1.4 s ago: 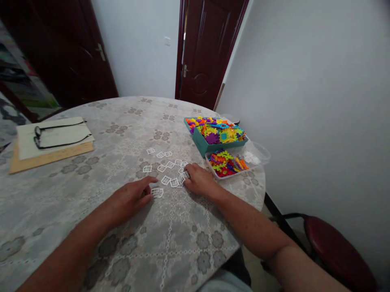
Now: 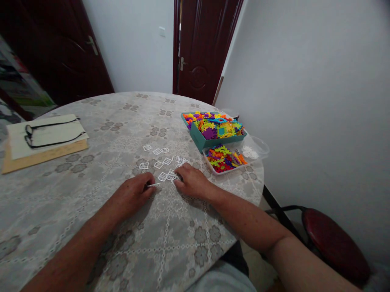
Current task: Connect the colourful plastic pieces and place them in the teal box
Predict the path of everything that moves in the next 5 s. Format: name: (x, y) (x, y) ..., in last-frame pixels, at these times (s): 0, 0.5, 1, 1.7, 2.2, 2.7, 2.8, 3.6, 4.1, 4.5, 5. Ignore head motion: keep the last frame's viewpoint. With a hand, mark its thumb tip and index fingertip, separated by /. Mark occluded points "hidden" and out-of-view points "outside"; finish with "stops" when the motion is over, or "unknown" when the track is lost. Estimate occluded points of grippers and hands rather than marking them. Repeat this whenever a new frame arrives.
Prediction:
stack of white square plastic pieces: (153, 185) (161, 186) (162, 183) (164, 181) (166, 182) (167, 181) (167, 181) (162, 179) (161, 180) (163, 178) (157, 179)
left hand: (154, 188)/(152, 190) (159, 190)/(161, 190) (158, 189)/(162, 179) (159, 188)/(165, 180) (161, 189)/(163, 186) (159, 188)/(162, 186) (158, 188)/(162, 186) (161, 186)/(163, 178) (163, 185)/(166, 179) (161, 184)/(162, 181) (158, 184)/(159, 181)
right hand: (176, 182)/(175, 176) (174, 180)/(174, 173) (168, 184)/(165, 181) (170, 185)/(167, 182) (171, 187)/(167, 180) (168, 187)/(163, 179) (167, 186)/(164, 179) (165, 188)/(161, 181) (166, 185)/(163, 182) (171, 177)/(169, 177) (189, 182)/(187, 178)

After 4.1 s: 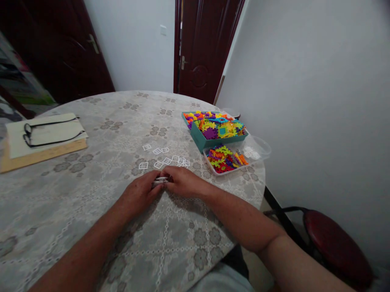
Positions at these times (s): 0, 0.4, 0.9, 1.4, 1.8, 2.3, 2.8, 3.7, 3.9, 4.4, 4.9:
stack of white square plastic pieces: (161, 180) (163, 178) (157, 179) (157, 180) (156, 182) (162, 181) (161, 182) (172, 173) (216, 144) hidden hidden
left hand: (163, 185)/(166, 179) (160, 184)/(162, 181) (157, 184)/(159, 181) (157, 186)/(159, 183) (157, 185)/(160, 180) (156, 187)/(162, 183) (158, 188)/(165, 179) unknown
right hand: (165, 185)/(163, 182) (171, 178)/(169, 177) (189, 182)/(188, 178) (184, 182)/(181, 181) (180, 189)/(176, 187) (170, 186)/(161, 176) (165, 186)/(157, 178) (171, 176)/(171, 174) (216, 148)/(216, 148) (264, 139)/(262, 136) (186, 188)/(182, 177)

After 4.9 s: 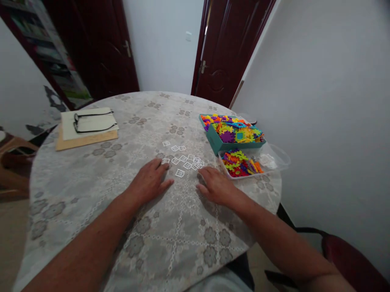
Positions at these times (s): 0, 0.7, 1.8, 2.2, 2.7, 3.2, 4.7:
left hand: (172, 179)/(169, 167) (171, 178)/(174, 173) (170, 179)/(173, 172) (169, 178)/(173, 170) (173, 187)/(176, 176) stops
right hand: (200, 185)/(197, 175) (196, 172)/(195, 169) (181, 185)/(178, 175) (180, 181)/(179, 173) (181, 181)/(180, 175) (182, 181)/(182, 175) (183, 174)/(182, 174)

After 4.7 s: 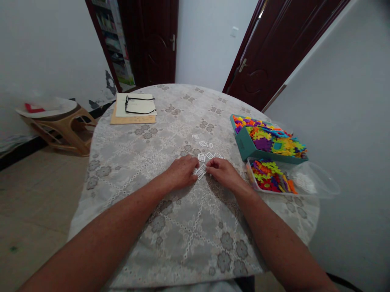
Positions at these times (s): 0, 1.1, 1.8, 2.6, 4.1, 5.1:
stack of white square plastic pieces: (200, 171) (199, 173) (199, 171) (195, 170) (194, 165) (196, 164)
left hand: (195, 176)/(198, 169) (194, 176)/(197, 170) (193, 175)/(195, 173) (183, 172)/(191, 164) (191, 169)/(195, 170) (189, 166)/(195, 163)
right hand: (207, 169)/(206, 169) (213, 168)/(211, 170) (206, 169)/(204, 170) (203, 170)/(199, 167) (199, 169)/(195, 163) (205, 167)/(200, 163)

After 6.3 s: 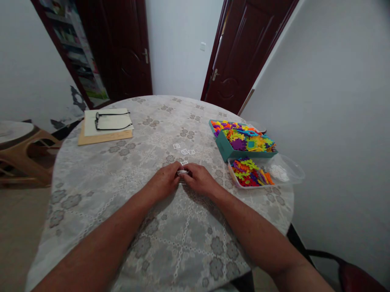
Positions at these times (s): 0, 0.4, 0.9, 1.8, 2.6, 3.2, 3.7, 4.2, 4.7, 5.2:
stack of white square plastic pieces: (182, 172) (181, 172) (182, 171) (265, 155) hidden hidden hidden hidden hidden hidden
stack of white square plastic pieces: hidden hidden hidden (183, 178) (177, 173) (178, 173) (183, 175) (182, 177) stops
right hand: (182, 175)/(179, 174) (182, 176)/(178, 175) (182, 175)/(179, 173) (264, 156)/(262, 154) (223, 174)/(219, 171) (193, 175)/(192, 172) (191, 177)/(192, 172) (190, 167)/(186, 165) (186, 167)/(186, 166) (184, 173)/(181, 173)

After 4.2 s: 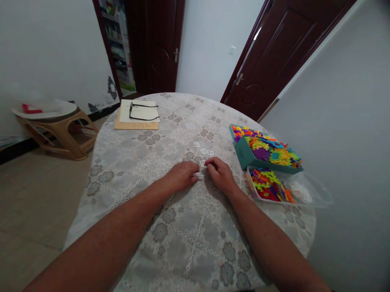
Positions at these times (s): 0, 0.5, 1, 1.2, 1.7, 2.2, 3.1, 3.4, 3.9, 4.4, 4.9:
stack of white square plastic pieces: (199, 174) (198, 172) (198, 173) (198, 175) (197, 172) (194, 170) (197, 168) (195, 169) (192, 167) stops
left hand: (195, 178)/(196, 177) (194, 177)/(196, 175) (193, 177)/(199, 167) (194, 178)/(197, 174) (194, 176)/(194, 176) (189, 173)/(192, 172) (190, 172)/(193, 172) (190, 172)/(193, 172) (188, 171)/(192, 165) (189, 172)/(190, 171) (188, 171)/(190, 169)
right hand: (208, 166)/(205, 164) (204, 166)/(204, 165) (203, 171)/(199, 170) (202, 173)/(200, 172) (207, 157)/(206, 149) (203, 169)/(195, 166) (201, 164)/(200, 166) (197, 167)/(196, 165) (198, 171)/(193, 166) (204, 157)/(200, 153) (198, 149)/(196, 147)

